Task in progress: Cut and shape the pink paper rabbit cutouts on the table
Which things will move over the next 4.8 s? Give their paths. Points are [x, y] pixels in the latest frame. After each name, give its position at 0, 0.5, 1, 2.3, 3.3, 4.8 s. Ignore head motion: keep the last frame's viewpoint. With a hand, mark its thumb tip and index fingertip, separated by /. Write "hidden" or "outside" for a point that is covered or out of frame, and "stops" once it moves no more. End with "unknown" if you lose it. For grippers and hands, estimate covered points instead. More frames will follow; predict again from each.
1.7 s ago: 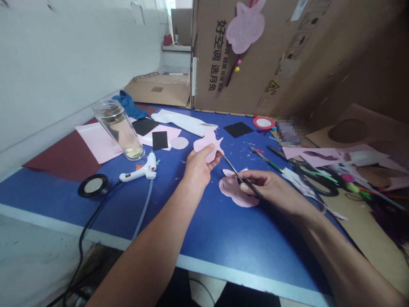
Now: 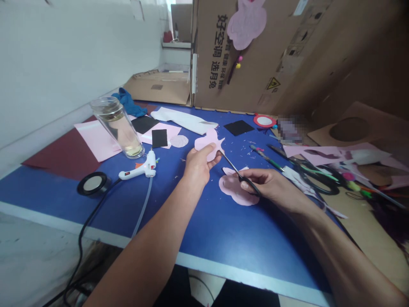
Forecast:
black-handled scissors: [241, 177] [241, 176] [241, 176] [242, 177] [243, 177] [253, 167]
right hand: [240, 184]/[233, 180] [240, 185]/[232, 181] [240, 184]/[231, 178] [241, 184]/[232, 178] [242, 185]/[233, 178] [263, 175]/[258, 166]

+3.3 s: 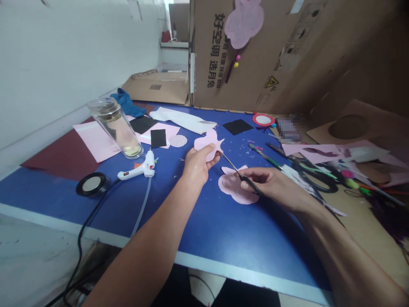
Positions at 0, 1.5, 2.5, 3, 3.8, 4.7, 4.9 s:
small pale pink rabbit cutout: [209, 142] [212, 144] [231, 156] [249, 153] [243, 148] [224, 139] [225, 140]
black-handled scissors: [241, 176] [252, 166] [261, 165] [264, 172] hidden [255, 164] [257, 165]
left hand: [216, 144]/[209, 143] [219, 144]/[214, 145] [239, 158]/[233, 149] [243, 146]/[237, 149] [251, 156]/[245, 153] [229, 148]/[222, 146] [230, 149]/[222, 146]
right hand: [240, 183]/[231, 177] [261, 174]/[257, 165] [252, 166]/[250, 146] [260, 153]/[259, 157] [253, 157]/[251, 163] [260, 173]/[258, 166] [265, 170]/[262, 160]

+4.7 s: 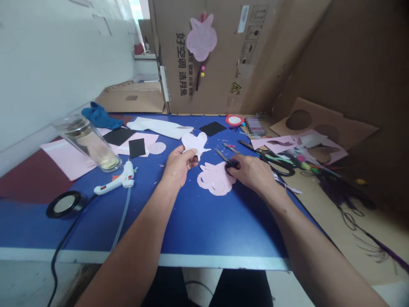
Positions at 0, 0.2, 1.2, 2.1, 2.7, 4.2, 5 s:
small pale pink rabbit cutout: [194, 144] [195, 145] [198, 144] [199, 145] [206, 152] stops
black-handled scissors: [228, 162] [230, 163] [219, 157] [232, 169] [241, 178] stops
left hand: [199, 151]/[194, 150] [200, 152]/[194, 151] [201, 152]/[197, 149] [201, 152]/[196, 148] [206, 160]/[203, 154] stops
right hand: [233, 170]/[231, 164] [236, 167]/[233, 158] [217, 165]/[216, 157] unknown

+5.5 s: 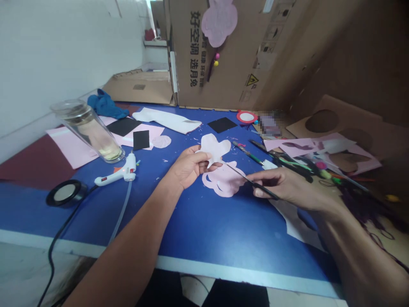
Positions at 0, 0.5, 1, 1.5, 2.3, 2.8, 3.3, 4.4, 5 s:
black-handled scissors: [251, 182] [250, 182] [251, 181] [250, 179] [247, 176] [246, 175] [245, 174] [242, 173] [257, 165]
right hand: [250, 193]/[240, 183] [250, 193]/[240, 183] [250, 191]/[240, 184] [249, 190]/[240, 181] [244, 185]/[238, 176] [243, 184]/[237, 174] [244, 184]/[236, 175] [240, 182]/[234, 174] [253, 170]/[255, 163]

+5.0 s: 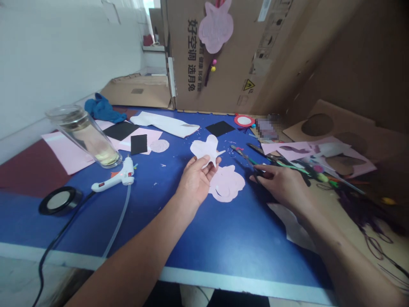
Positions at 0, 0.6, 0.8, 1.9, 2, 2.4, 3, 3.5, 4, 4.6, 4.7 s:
small pale pink rabbit cutout: [206, 149] [205, 149] [200, 145] [210, 148] [209, 148] [210, 148] [204, 146] [213, 152] [219, 159] [226, 162] [225, 159]
black-handled scissors: [256, 169] [259, 167] [253, 174] [241, 188] [241, 188] [240, 189] [255, 167] [256, 170] [262, 181] stops
left hand: [211, 157]/[205, 153] [211, 156]/[203, 153] [207, 153]/[200, 150] [213, 155]/[203, 154] [214, 155]/[203, 154] [212, 155]/[202, 154] [207, 153]/[200, 150] [215, 160]/[209, 155] [221, 168]/[219, 161] [224, 167]/[218, 165] [221, 165]/[216, 166]
right hand: [252, 174]/[253, 167] [251, 170]/[255, 162] [246, 178]/[245, 168] [241, 195]/[233, 183] [241, 196]/[233, 183] [241, 196]/[231, 185] [254, 174]/[252, 168] [257, 178]/[253, 170] [235, 162]/[234, 138] [227, 156]/[229, 154] [229, 157]/[232, 155]

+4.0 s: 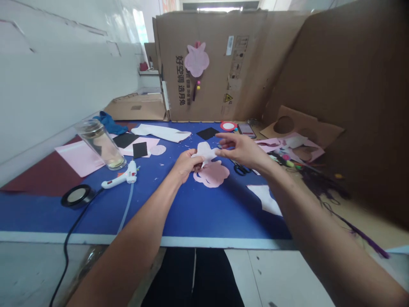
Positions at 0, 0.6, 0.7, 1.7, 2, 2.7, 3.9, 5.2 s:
small pale pink rabbit cutout: [205, 153] [210, 154] [209, 152] [220, 143] [221, 142] [221, 144] [213, 158] [208, 151]
hollow pink rabbit outline cutout: [203, 176] [203, 176] [203, 176] [203, 176] [205, 176] [209, 179] [191, 148] [200, 165]
left hand: [207, 159]/[205, 155] [209, 158]/[205, 158] [207, 157]/[203, 159] [195, 162]/[196, 163] [198, 165]/[197, 166] [195, 168]/[196, 169] [179, 143]/[176, 143] [200, 154]/[202, 153]
right hand: [216, 153]/[215, 136] [210, 148]/[212, 148] [211, 149]/[215, 149] [223, 147]/[228, 147] [224, 146]/[229, 146] [224, 147]/[228, 147] [214, 158]/[220, 159] [210, 150]/[211, 148]

